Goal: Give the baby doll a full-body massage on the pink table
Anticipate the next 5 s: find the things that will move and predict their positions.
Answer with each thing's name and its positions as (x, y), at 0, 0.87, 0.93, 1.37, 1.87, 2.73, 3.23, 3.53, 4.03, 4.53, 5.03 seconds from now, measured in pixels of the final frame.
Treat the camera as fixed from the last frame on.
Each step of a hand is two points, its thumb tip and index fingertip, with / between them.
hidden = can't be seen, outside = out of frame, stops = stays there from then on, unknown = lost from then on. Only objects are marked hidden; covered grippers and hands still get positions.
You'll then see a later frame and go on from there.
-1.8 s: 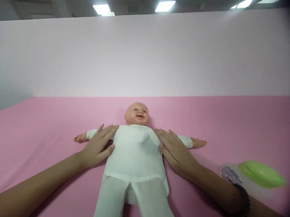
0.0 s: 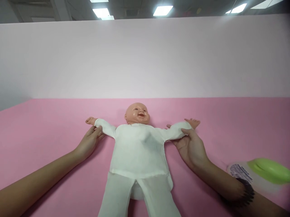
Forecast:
left hand: (102, 125)/(106, 123) (102, 125)/(104, 124) (103, 125)/(104, 124) (110, 140)/(115, 131) (104, 128)/(104, 121) (92, 127)/(90, 126) (95, 124)/(94, 124) (95, 123)/(94, 125) (95, 124)/(94, 126) (94, 124)/(94, 126) (93, 126)/(94, 125)
right hand: (181, 126)/(182, 121) (180, 128)/(181, 123) (178, 129)/(181, 124) (163, 147)/(163, 132) (171, 139)/(172, 127) (192, 128)/(194, 129) unknown

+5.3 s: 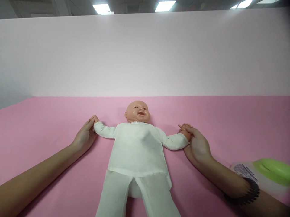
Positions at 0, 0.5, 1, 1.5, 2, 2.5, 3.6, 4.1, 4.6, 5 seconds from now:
baby doll in white: (137, 151) (138, 150) (137, 156) (137, 149) (137, 155) (138, 152) (137, 150) (135, 145) (135, 139) (140, 173)
left hand: (94, 120)/(96, 121) (110, 117)/(106, 121) (94, 137)/(89, 131) (114, 115)/(109, 119) (103, 154)/(107, 157) (106, 110)/(104, 110) (108, 114)/(107, 114) unknown
right hand: (185, 127)/(186, 125) (162, 121)/(165, 119) (194, 172)/(202, 162) (159, 117)/(160, 119) (193, 174)/(188, 173) (176, 134)/(168, 129) (175, 114)/(170, 113) (174, 124)/(175, 124) (181, 133)/(184, 126) (182, 133)/(192, 126)

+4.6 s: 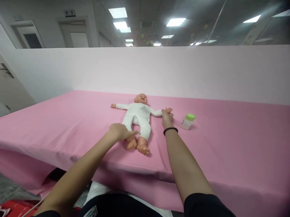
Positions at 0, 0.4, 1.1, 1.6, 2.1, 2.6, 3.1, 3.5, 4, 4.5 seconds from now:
right hand: (162, 110)/(166, 108) (161, 108)/(167, 107) (164, 108)/(169, 107) (144, 111)/(142, 105) (165, 107)/(170, 106) (151, 106)/(155, 99) (160, 103)/(167, 100) (154, 105)/(159, 100) (152, 104)/(155, 99) (164, 106)/(170, 105)

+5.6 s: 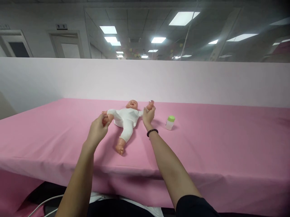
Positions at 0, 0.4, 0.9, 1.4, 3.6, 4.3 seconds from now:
left hand: (109, 124)/(109, 121) (112, 124)/(112, 123) (118, 147)/(116, 147) (119, 139)/(117, 141) (118, 111)/(117, 107) (111, 110)/(110, 109)
right hand: (146, 109)/(150, 106) (142, 109)/(145, 105) (146, 115)/(155, 114) (138, 144)/(145, 149) (143, 130)/(145, 123) (151, 150)/(154, 147)

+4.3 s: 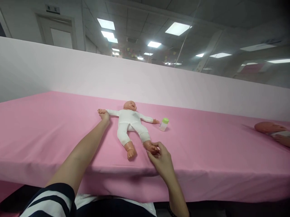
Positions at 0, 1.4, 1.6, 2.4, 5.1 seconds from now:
baby doll in white: (130, 119) (129, 119) (129, 119) (129, 119) (137, 112)
right hand: (149, 150)/(152, 147) (150, 146)/(151, 140) (151, 147)/(152, 141) (150, 143)/(150, 136) unknown

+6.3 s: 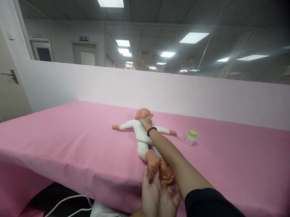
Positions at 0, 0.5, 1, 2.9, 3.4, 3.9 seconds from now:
left hand: (148, 163)/(165, 159) (146, 173)/(157, 166) (142, 119)/(142, 119) (147, 129)/(145, 129) (146, 132)/(145, 132) (146, 134)/(144, 132)

